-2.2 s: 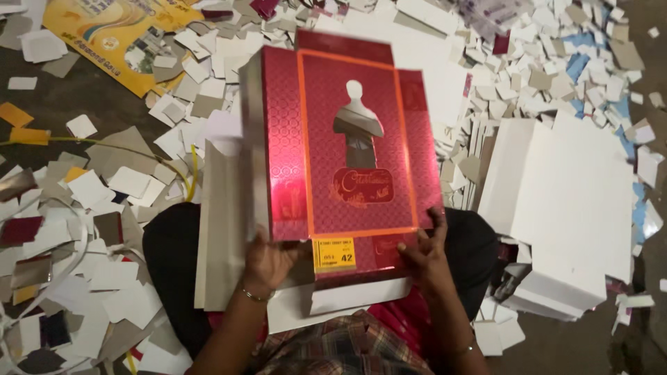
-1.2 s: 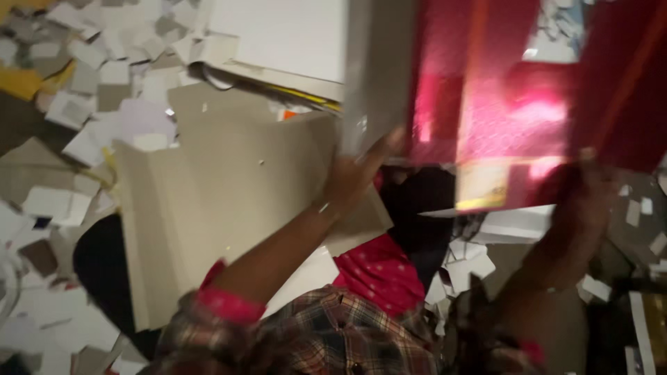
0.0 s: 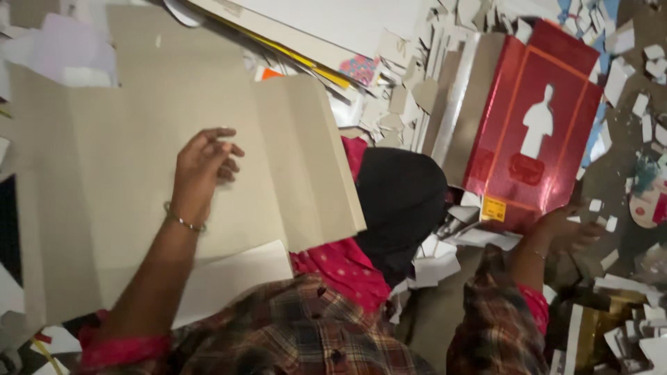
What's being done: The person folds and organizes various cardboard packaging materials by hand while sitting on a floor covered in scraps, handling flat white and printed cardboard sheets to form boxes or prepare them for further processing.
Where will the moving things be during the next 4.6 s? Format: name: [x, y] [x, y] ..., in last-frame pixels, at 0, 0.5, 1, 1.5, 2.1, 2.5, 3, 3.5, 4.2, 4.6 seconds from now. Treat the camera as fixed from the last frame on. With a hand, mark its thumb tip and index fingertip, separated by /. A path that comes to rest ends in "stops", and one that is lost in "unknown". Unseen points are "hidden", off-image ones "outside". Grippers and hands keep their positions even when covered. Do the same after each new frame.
plain white box blank: [323, 21] [332, 3] outside [210, 105] [184, 105] [184, 126] [193, 135] [193, 127] [189, 135] [190, 133]
small white cardboard offcut: hidden hidden hidden hidden hidden hidden hidden hidden [160, 199] [197, 196]
left hand: [228, 148]/[232, 137] [251, 173]/[252, 166] [231, 164]/[236, 158] [167, 156]/[152, 133] [242, 224]/[227, 178] [217, 220]/[216, 216] [202, 239]/[197, 195] [209, 235]/[174, 209] [148, 182]/[166, 179] [212, 205]/[179, 186]
right hand: [562, 190]/[593, 219] [331, 53]/[333, 20] outside [359, 83]/[354, 74] [247, 202]/[236, 172] [263, 221]/[248, 213] [261, 200]/[240, 167] [225, 178]/[222, 138] [212, 220]/[212, 175] [216, 228]/[211, 183]

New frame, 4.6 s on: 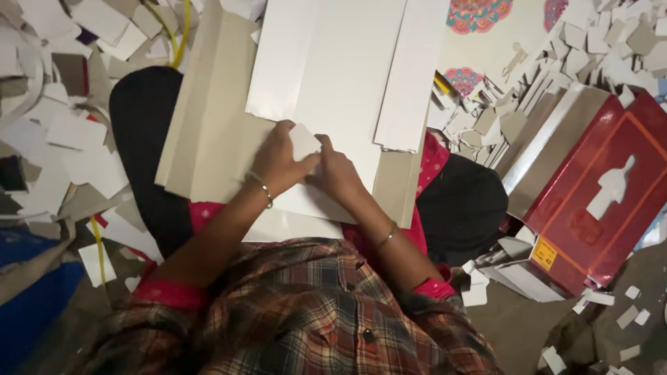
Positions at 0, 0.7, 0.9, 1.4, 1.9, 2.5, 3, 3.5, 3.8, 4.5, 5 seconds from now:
plain white box blank: [344, 78] [346, 86] [346, 86] [358, 86] [385, 93] [381, 84] [388, 90] [384, 95] [387, 90] [391, 45] [376, 72]
left hand: [315, 154]/[289, 125] [148, 60]/outside [314, 72]/outside [316, 61]/[281, 17] [333, 84]/[283, 26] [284, 55]/[292, 14] [287, 52]/[300, 17] [293, 54]/[306, 17] [295, 59]/[305, 28] [246, 48]/[225, 0] [294, 43]/[317, 43]
right hand: [306, 177]/[318, 133] [382, 126]/[410, 78] [378, 122]/[406, 76] [435, 121]/[431, 91] [437, 107]/[455, 69] outside outside outside outside outside [281, 178]/[322, 88]

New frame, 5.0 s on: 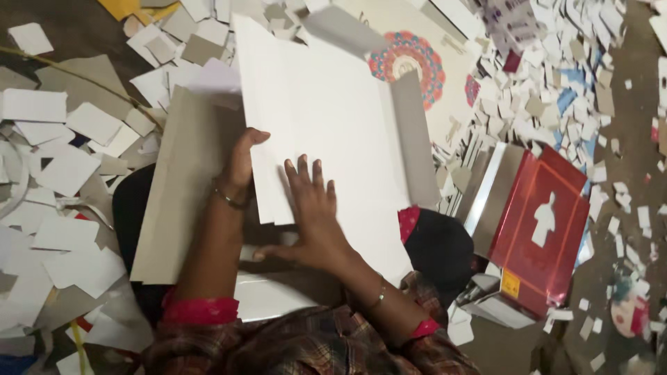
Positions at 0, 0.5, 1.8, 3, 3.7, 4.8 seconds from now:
plain white box blank: [333, 146] [400, 139] [457, 181] [546, 222] stops
mandala-printed box blank with white back: [412, 63] [412, 63] [412, 63] [412, 63] [423, 92] [330, 181]
left hand: [264, 133]/[282, 130] [242, 141]/[262, 127] [389, 195]/[367, 165] [474, 252]/[476, 229] [314, 207]/[319, 199] [287, 216]/[264, 183]
right hand: [265, 246]/[293, 165] [492, 200]/[519, 172] [543, 269]/[559, 255] [543, 223]/[561, 215] [459, 131]/[452, 125] [393, 215]/[393, 196]

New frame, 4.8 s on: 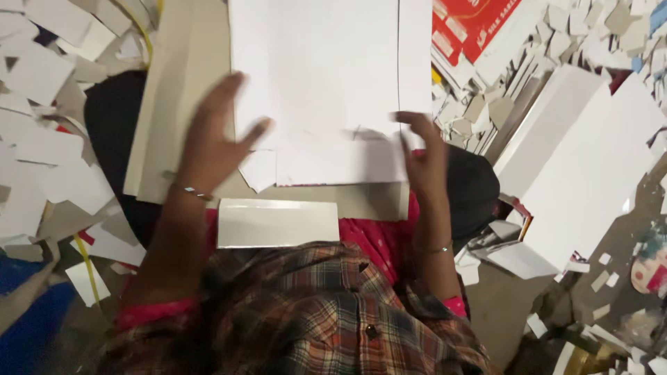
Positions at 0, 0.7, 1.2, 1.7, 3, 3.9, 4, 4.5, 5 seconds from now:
mandala-printed box blank with white back: [328, 89] [312, 86] [311, 81] [315, 78] [307, 96] [321, 80] [337, 77] [314, 79] [331, 94]
left hand: [268, 125]/[241, 79] [308, 193]/[275, 190] [287, 162]/[238, 91] [298, 154]/[265, 111] [327, 185]/[326, 132] unknown
right hand: [401, 141]/[405, 117] [339, 175]/[334, 155] [322, 166]/[327, 110] [314, 164]/[277, 92] [333, 113]/[324, 83] [344, 99]/[346, 79] [314, 122]/[322, 102] [394, 96]/[424, 72] [439, 57]/[439, 55]

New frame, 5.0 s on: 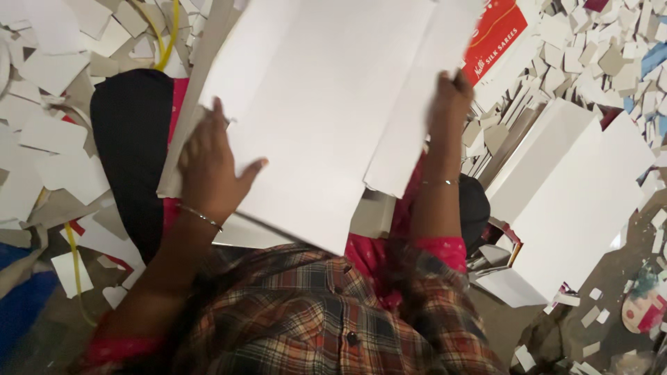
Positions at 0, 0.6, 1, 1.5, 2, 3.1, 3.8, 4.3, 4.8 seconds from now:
mandala-printed box blank with white back: [328, 109] [354, 105] [355, 117] [346, 128] [361, 133] [352, 117] [331, 115] [340, 121] [346, 127]
white cardboard waste strip: hidden hidden hidden [444, 235] [438, 246] [249, 198] hidden hidden hidden
left hand: [268, 169]/[223, 106] [389, 211]/[401, 166] [366, 220]/[382, 173] [438, 223]/[465, 201] [444, 222]/[472, 208] [437, 209]/[447, 156] [429, 229]/[447, 207] [407, 234]/[443, 229] [417, 236]/[445, 233]
right hand: [440, 75]/[439, 73] [364, 191]/[362, 184] [439, 216]/[448, 201] [458, 218]/[466, 217] [464, 245]/[458, 252] [379, 228]/[388, 192] [461, 229]/[486, 204] [451, 177]/[480, 138] [490, 130]/[501, 135]

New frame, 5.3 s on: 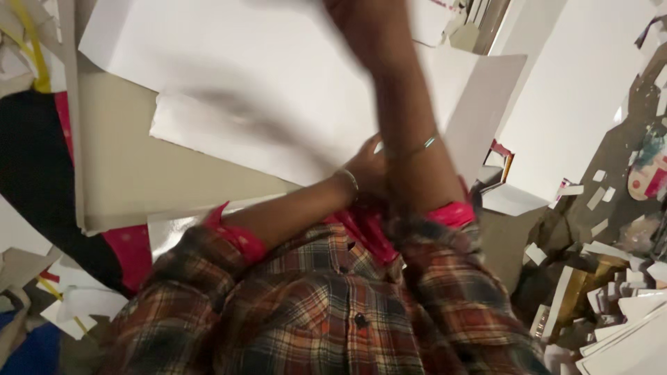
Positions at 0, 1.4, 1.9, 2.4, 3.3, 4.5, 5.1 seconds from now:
mandala-printed box blank with white back: [292, 89] [401, 74] [401, 71] [415, 95] outside [596, 92] [596, 92]
left hand: [407, 191]/[424, 167] [334, 148]/[334, 106] [285, 104]/[242, 59] [218, 52]/[236, 45] [257, 57]/[271, 51] [265, 68]/[275, 69] [261, 74]/[269, 70]

